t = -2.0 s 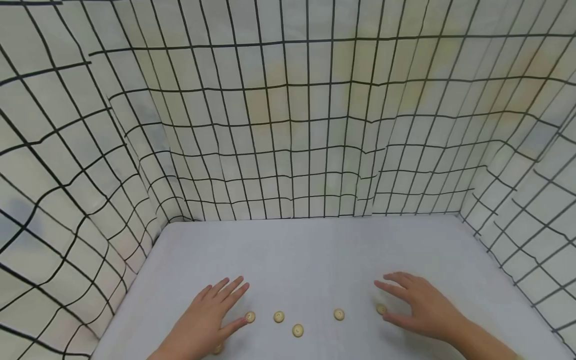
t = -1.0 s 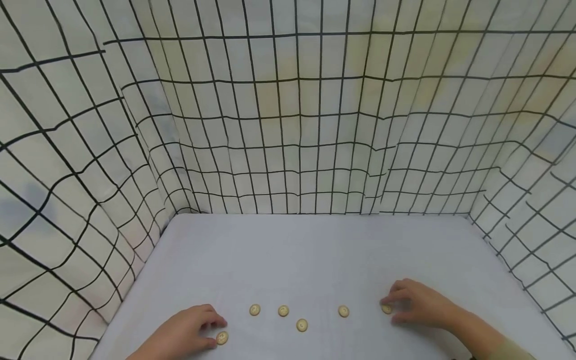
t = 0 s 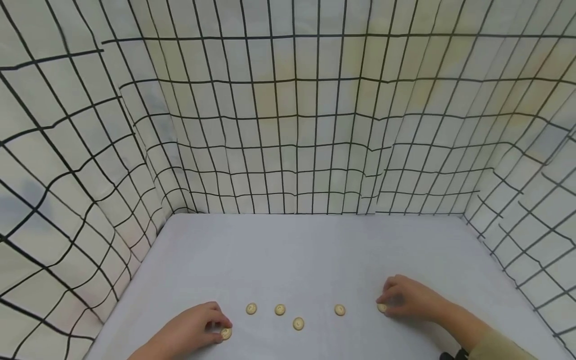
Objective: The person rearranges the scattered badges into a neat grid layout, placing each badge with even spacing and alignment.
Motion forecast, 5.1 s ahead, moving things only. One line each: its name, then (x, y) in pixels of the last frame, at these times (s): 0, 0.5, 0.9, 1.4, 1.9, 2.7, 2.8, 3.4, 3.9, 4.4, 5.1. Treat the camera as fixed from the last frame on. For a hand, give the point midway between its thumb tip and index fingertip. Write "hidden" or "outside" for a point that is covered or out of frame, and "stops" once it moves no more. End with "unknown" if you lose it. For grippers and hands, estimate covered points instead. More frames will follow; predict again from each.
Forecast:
round gold badge: (383, 307) (361, 289) (340, 267) (318, 252) (310, 245) stops
right hand: (368, 307) (347, 289) (327, 268) (305, 252) (298, 246) (300, 244) (301, 246) (315, 274) (326, 306) stops

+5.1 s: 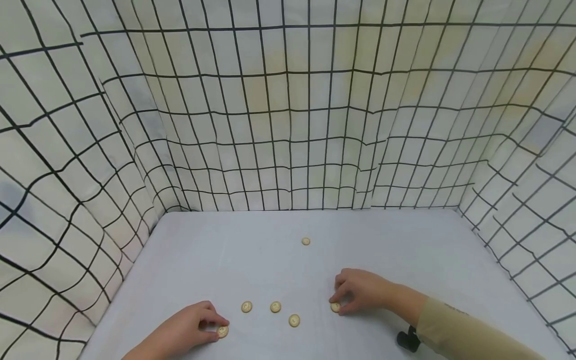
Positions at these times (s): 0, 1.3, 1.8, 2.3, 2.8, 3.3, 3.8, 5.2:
round gold badge: (335, 306) (335, 261) (331, 242) stops
right hand: (322, 307) (323, 262) (320, 243) (318, 239) (318, 239) (316, 244) (305, 268) (283, 319)

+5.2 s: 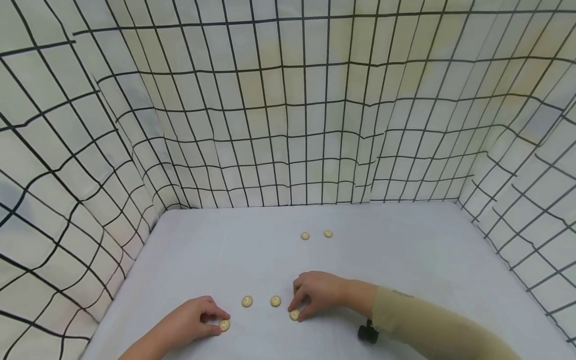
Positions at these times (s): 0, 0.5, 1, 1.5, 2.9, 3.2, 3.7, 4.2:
round gold badge: (294, 314) (298, 304) (321, 273) (340, 249) (349, 233) stops
right hand: (283, 313) (287, 304) (310, 274) (328, 250) (338, 233) (338, 232) (325, 240) (299, 264)

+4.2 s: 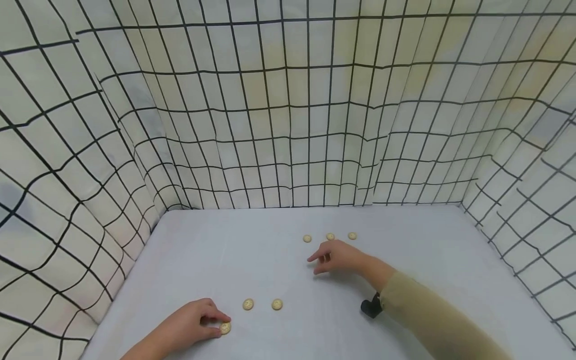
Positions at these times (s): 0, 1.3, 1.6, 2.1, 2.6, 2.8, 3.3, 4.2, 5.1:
round gold badge: (277, 304) (276, 304) (277, 305) (279, 300) (296, 285) (309, 276) (349, 256) (357, 249) (358, 249)
right hand: (300, 267) (267, 304) (267, 304) (269, 299) (285, 285) (299, 277) (336, 257) (345, 249) (345, 249)

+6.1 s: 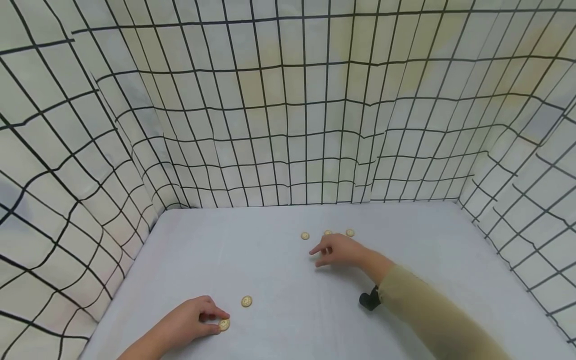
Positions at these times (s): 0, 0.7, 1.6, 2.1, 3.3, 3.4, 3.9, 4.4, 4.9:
round gold badge: (247, 301) (247, 301) (248, 302) (255, 296) (326, 252) (330, 250) stops
right hand: (301, 260) (250, 287) (238, 303) (246, 296) (314, 254) (318, 252) (319, 249) (317, 247) (333, 243)

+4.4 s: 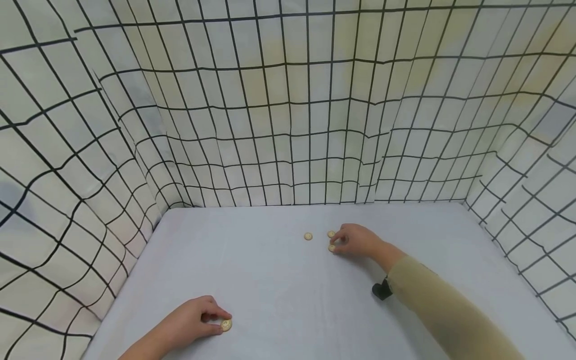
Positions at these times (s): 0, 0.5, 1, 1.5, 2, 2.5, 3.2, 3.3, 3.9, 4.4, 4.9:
round gold badge: (226, 325) (226, 325) (226, 325) (227, 325) (226, 325) (226, 324) (246, 298) (250, 293) (288, 254) (304, 249) (309, 248)
left hand: (218, 324) (219, 324) (219, 324) (219, 325) (219, 326) (219, 326) (237, 298) (241, 293) (278, 255) (293, 249) (298, 248)
right hand: (320, 248) (336, 244) (348, 246) stops

